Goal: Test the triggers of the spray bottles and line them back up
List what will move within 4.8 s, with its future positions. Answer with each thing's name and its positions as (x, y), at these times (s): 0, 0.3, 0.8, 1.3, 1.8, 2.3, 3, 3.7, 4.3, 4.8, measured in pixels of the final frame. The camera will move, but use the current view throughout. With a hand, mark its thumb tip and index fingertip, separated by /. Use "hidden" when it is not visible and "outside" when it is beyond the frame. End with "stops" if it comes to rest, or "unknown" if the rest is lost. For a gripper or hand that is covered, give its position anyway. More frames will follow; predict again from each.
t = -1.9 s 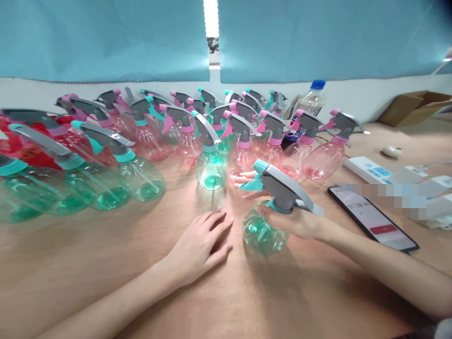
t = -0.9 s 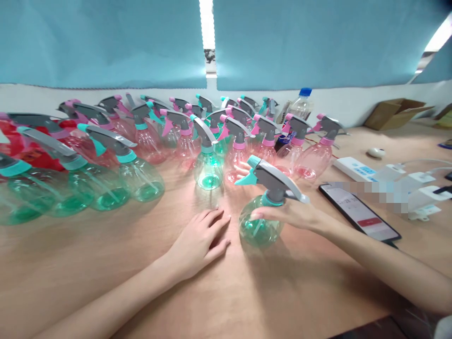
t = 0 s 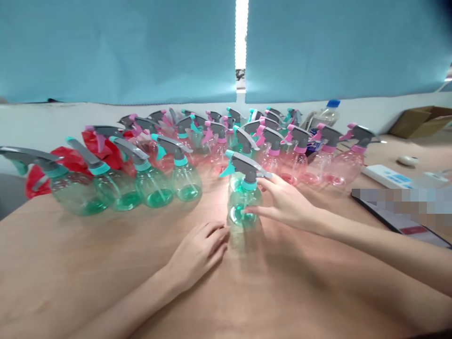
green spray bottle with grey and teal trigger: (245, 195) (220, 183) (215, 173) stops
green spray bottle with grey and teal trigger: (242, 153) (242, 153) (242, 153) (242, 153) (243, 168) (252, 179) (312, 222) (336, 213) (321, 203) (316, 198)
left hand: (224, 242)/(232, 233) (206, 235)/(211, 237) (206, 235)/(208, 240) (204, 234)/(214, 231) (205, 234)/(212, 228) (223, 231)/(224, 222) (308, 256)/(292, 203) (295, 253)/(293, 205) (265, 249)/(268, 215) (266, 249)/(268, 217)
right hand: (244, 211)/(250, 189) (216, 192)/(223, 170) (213, 181)/(220, 160) (243, 176)/(248, 170) (238, 168)/(247, 154) (245, 181)/(256, 172) (318, 239)/(298, 203) (315, 196)/(304, 180) (310, 193)/(318, 190) (302, 189)/(286, 172)

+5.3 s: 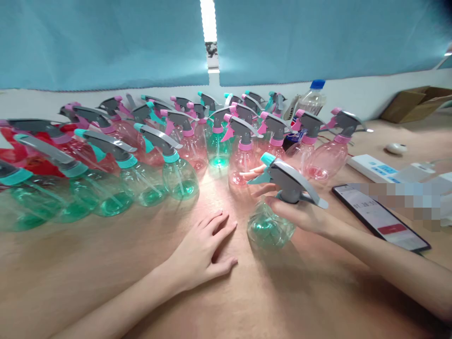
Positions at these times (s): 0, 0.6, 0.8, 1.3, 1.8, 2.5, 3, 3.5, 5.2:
right hand: (266, 199)/(245, 171) (266, 199)/(247, 178) (267, 200)/(247, 178) (268, 201)/(247, 179) (270, 203)/(258, 197) (270, 201)/(250, 182) (259, 198)/(249, 172) (258, 202)/(245, 170) (269, 200)/(263, 202)

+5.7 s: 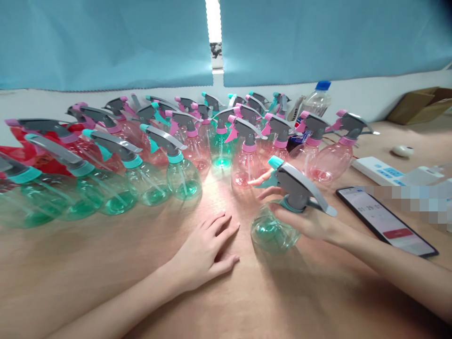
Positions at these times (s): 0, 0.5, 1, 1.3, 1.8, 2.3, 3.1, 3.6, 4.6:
right hand: (272, 204)/(259, 205) (271, 205)/(252, 175) (271, 205)/(248, 175) (270, 204)/(249, 177) (271, 204)/(254, 193) (272, 202)/(267, 205) (274, 205)/(266, 201) (272, 202)/(266, 199) (268, 204)/(252, 174)

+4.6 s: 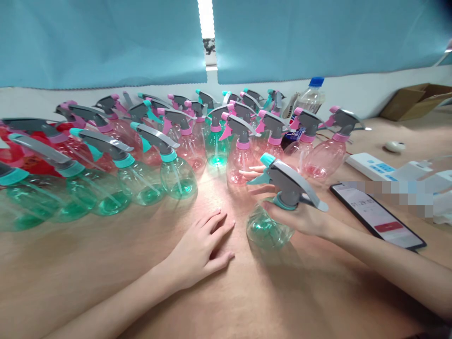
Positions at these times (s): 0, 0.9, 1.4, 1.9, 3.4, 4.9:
green spray bottle with grey and teal trigger: (274, 217) (274, 216) (274, 216) hidden (269, 219) (211, 168)
left hand: (230, 253)/(235, 225) (230, 253)/(236, 225) (231, 253)/(236, 224) (229, 253)/(235, 225) (231, 256)/(234, 227) (210, 264)/(219, 238)
right hand: (261, 202)/(244, 171) (261, 201)/(246, 176) (265, 200)/(261, 208) unknown

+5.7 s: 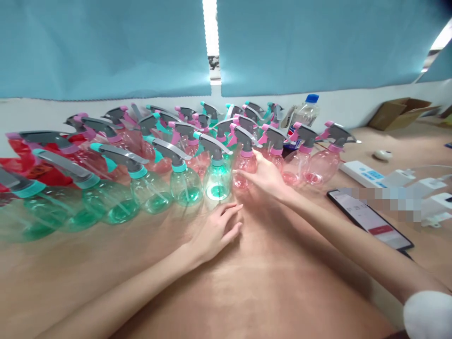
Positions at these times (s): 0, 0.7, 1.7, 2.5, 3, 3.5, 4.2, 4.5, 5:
pink spray bottle with grey and pink trigger: (245, 166) (251, 176) (278, 211) (301, 229) (315, 232) (306, 217) (291, 206) stops
left hand: (239, 225)/(244, 209) (237, 217)/(241, 201) (224, 181)/(200, 170) (304, 261)/(295, 213) (307, 262)/(297, 217) (274, 249)/(270, 211) (252, 239)/(252, 216) stops
right hand: (236, 172)/(250, 150) (242, 181)/(254, 164) (273, 223)/(277, 196) (312, 248)/(304, 202) (306, 212)/(298, 198) (301, 204)/(308, 201) (294, 198)/(291, 190) (289, 197)/(283, 187) (285, 195)/(265, 174)

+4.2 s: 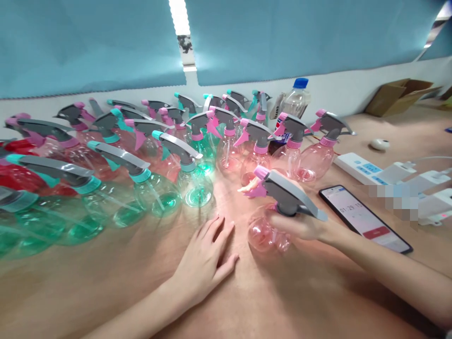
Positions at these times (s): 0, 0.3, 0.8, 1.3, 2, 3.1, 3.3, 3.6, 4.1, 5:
right hand: (274, 212)/(270, 205) (269, 210)/(261, 199) (265, 208)/(240, 184) (266, 211)/(252, 195) (266, 209)/(248, 194) (270, 211)/(274, 209) (271, 212)/(278, 209) (267, 211)/(253, 206) (263, 209)/(257, 216) (265, 206)/(249, 201)

